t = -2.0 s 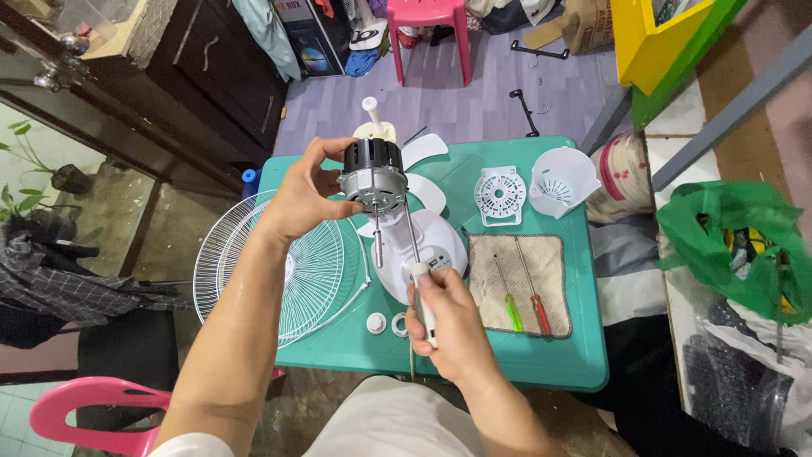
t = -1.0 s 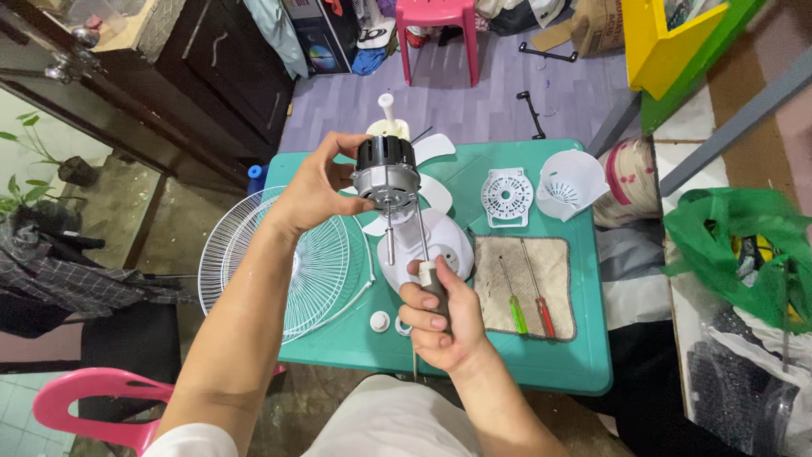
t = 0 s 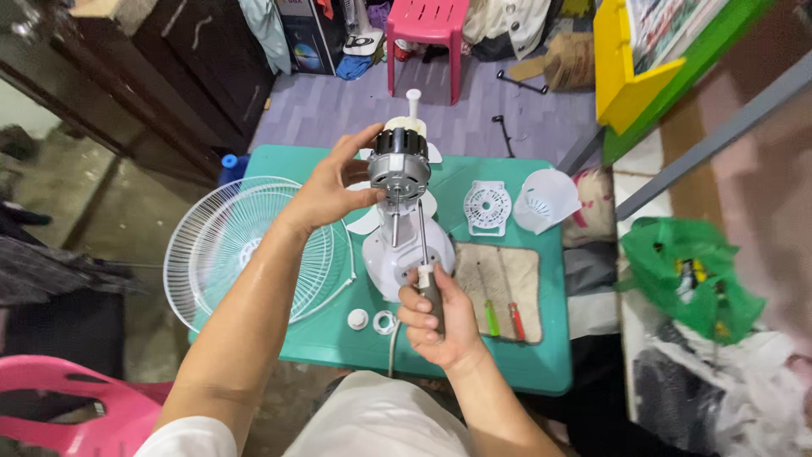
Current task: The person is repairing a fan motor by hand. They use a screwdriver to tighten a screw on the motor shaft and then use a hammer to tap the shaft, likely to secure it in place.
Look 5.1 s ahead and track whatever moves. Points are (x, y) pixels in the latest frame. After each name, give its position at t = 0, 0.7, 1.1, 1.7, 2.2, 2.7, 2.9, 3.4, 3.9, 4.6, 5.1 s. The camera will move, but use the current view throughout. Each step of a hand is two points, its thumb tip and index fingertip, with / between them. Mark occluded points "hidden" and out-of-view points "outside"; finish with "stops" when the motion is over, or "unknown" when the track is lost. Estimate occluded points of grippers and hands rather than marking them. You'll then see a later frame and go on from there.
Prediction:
screwdriver with gray and white handle: (426, 281) (385, 292) (359, 295) (323, 284) (361, 282) (370, 278) (371, 276) (365, 279) (373, 271) (374, 264) (380, 264)
white fan body with exposed motor: (400, 166) (398, 162) (398, 162) (398, 162) (402, 161) (409, 164) (410, 164) (402, 168) (406, 163) (414, 158) (414, 159)
left hand: (380, 204)/(381, 126) (377, 315)/(371, 286) (362, 320)/(353, 282) (331, 298)/(320, 271) (349, 285)/(361, 265) (359, 280)/(372, 263) (359, 280)/(373, 263) (355, 275)/(381, 267) (363, 271)/(392, 262) (366, 255)/(387, 258) (375, 252)/(392, 255)
right hand: (439, 266)/(416, 280) (388, 284)/(373, 283) (366, 291)/(357, 288) (401, 168)/(410, 101) (373, 174)/(365, 123) (384, 175)/(374, 126) (386, 173)/(378, 126) (383, 177)/(371, 130) (386, 172)/(377, 124) (394, 165)/(388, 117) (396, 164)/(392, 117)

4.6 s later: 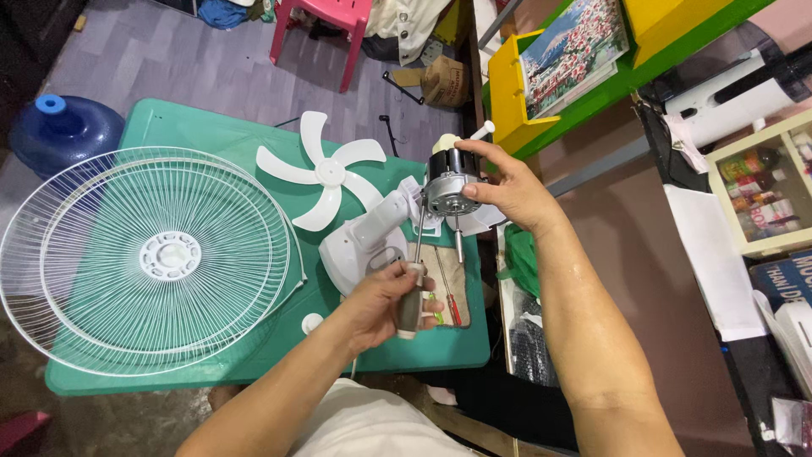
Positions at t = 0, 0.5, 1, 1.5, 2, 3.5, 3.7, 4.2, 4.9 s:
screwdriver with gray and white handle: (414, 279) (412, 279) (416, 280) (417, 279) (416, 277) (407, 275) (403, 272) (393, 296) (436, 340)
left hand: (411, 270)/(424, 274) (412, 267)/(423, 271) (414, 266)/(427, 272) (415, 262)/(436, 267) (410, 256)/(439, 264) (409, 251)/(426, 257) (401, 249)/(422, 252) (392, 275)/(409, 278) (438, 326)/(444, 324)
right hand: (464, 194)/(458, 146) (464, 192)/(459, 147) (466, 192)/(461, 146) (464, 190)/(459, 144) (461, 190)/(455, 144) (456, 186)/(451, 143) (455, 186)/(451, 141) (494, 212)/(499, 170) (463, 351)/(460, 344)

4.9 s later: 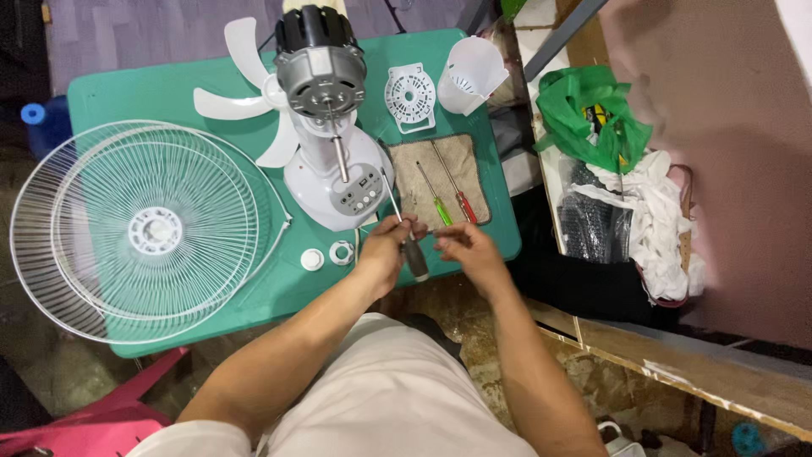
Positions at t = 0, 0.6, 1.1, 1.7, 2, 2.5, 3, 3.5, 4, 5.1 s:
screwdriver with gray and white handle: (407, 239) (456, 229) (503, 226) (494, 219) (488, 223) (451, 219) (436, 217) (436, 216) (430, 221) (430, 221)
white plastic motor cover: (472, 75) (472, 75) (472, 75) (472, 75) (472, 75) (472, 75) (472, 75) (472, 75) (473, 86) (467, 41)
left hand: (406, 223)/(414, 219) (436, 214)/(431, 205) (416, 210)/(418, 204) (423, 184)/(415, 190) (418, 189)/(414, 187) (360, 244)/(358, 234) (364, 251)/(362, 243) (360, 253)/(358, 245) (340, 272)/(338, 267) outside
right hand: (443, 241)/(441, 234) (457, 234)/(458, 223) (490, 222)/(491, 226) (490, 207)/(485, 214) (482, 226)/(484, 210) (443, 219)/(450, 208) (431, 215)/(440, 200) (431, 200)/(444, 195) (499, 91)/(491, 108) (468, 80)/(475, 52)

